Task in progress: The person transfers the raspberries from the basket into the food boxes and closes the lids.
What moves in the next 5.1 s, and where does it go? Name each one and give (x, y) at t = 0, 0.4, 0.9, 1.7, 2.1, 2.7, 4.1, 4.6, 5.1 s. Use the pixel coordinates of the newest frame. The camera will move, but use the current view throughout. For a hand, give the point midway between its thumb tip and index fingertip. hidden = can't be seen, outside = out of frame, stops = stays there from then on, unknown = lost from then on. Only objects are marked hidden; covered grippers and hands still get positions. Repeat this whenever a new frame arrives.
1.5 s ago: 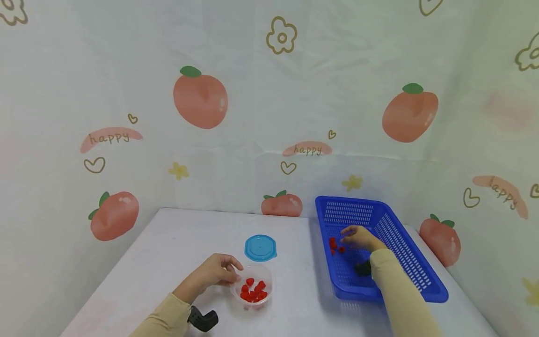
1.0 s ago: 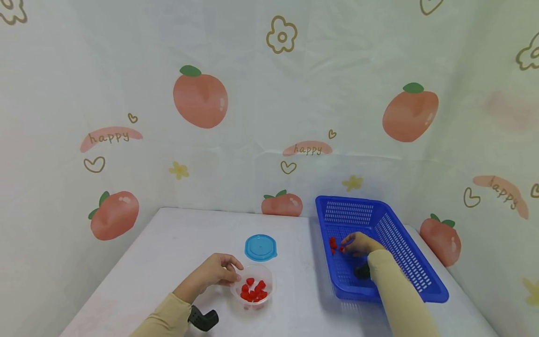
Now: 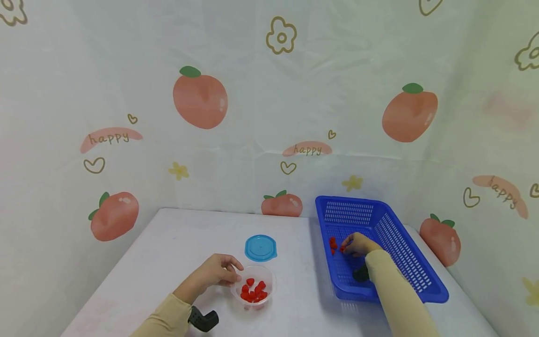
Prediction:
red raspberry: (342, 249) (344, 247) (344, 225) (328, 209) (305, 227) (273, 267) (267, 279) (267, 279) (261, 284)
right hand: (344, 253) (345, 250) (342, 229) (325, 212) (301, 229) (267, 270) (261, 283) stops

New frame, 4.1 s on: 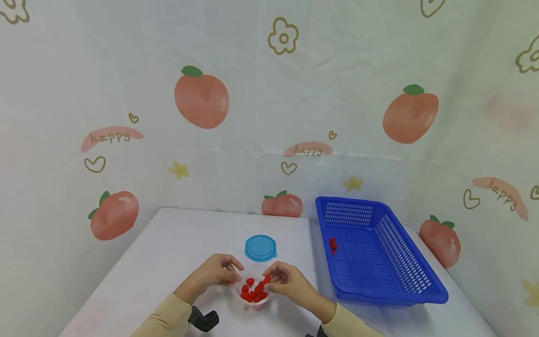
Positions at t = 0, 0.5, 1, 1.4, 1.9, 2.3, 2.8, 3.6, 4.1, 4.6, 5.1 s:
red raspberry: (334, 253) (334, 253) (334, 253) (334, 253) (334, 253) (334, 253) (334, 253) (334, 253) (334, 253) (334, 253) (334, 241)
right hand: (261, 283) (261, 283) (261, 283) (262, 281) (279, 254) (325, 202) (331, 219) (333, 252) (332, 257) (333, 260) (333, 245)

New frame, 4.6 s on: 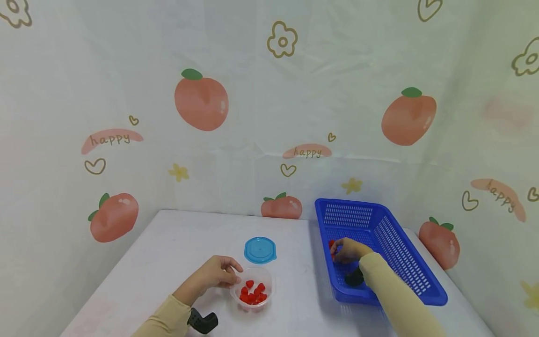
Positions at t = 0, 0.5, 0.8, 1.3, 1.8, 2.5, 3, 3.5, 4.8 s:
red raspberry: (334, 255) (333, 242) (340, 226) (348, 214) (334, 210) (290, 241) (270, 268) (267, 274) (261, 288)
right hand: (332, 261) (332, 246) (337, 230) (348, 217) (335, 213) (288, 245) (268, 270) (264, 276) (264, 277)

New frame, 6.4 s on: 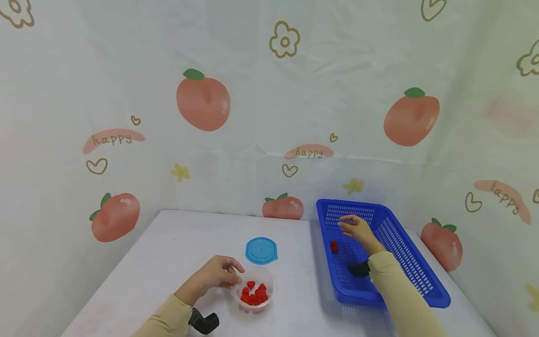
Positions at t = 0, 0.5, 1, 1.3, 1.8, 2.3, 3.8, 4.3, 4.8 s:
red raspberry: (335, 249) (335, 249) (335, 249) (336, 252) (338, 248) (347, 223) (291, 244) (275, 264) (268, 276)
right hand: (338, 223) (334, 248) (335, 254) (337, 257) (339, 253) (343, 226) (289, 248) (272, 268) (265, 278)

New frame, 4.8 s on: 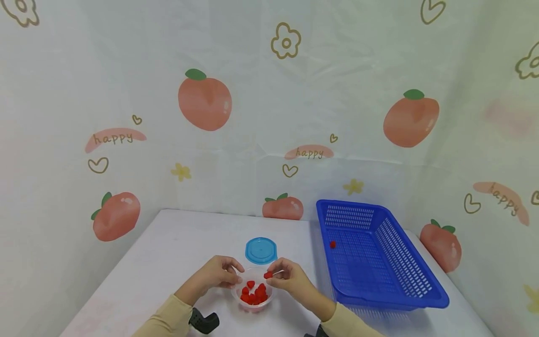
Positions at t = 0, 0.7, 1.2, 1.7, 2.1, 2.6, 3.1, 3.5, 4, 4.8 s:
red raspberry: (268, 275) (266, 276) (257, 282) stops
right hand: (265, 278) (262, 278) (263, 279) (263, 278) (266, 272) (287, 242) (319, 207) (336, 206) (333, 232) (333, 249)

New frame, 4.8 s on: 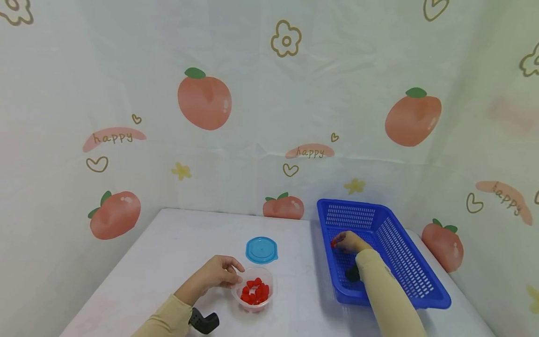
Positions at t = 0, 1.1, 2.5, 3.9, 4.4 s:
red raspberry: (334, 243) (343, 217) (293, 245) (265, 278) (258, 289)
right hand: (334, 249) (340, 216) (289, 248) (260, 282) (260, 281)

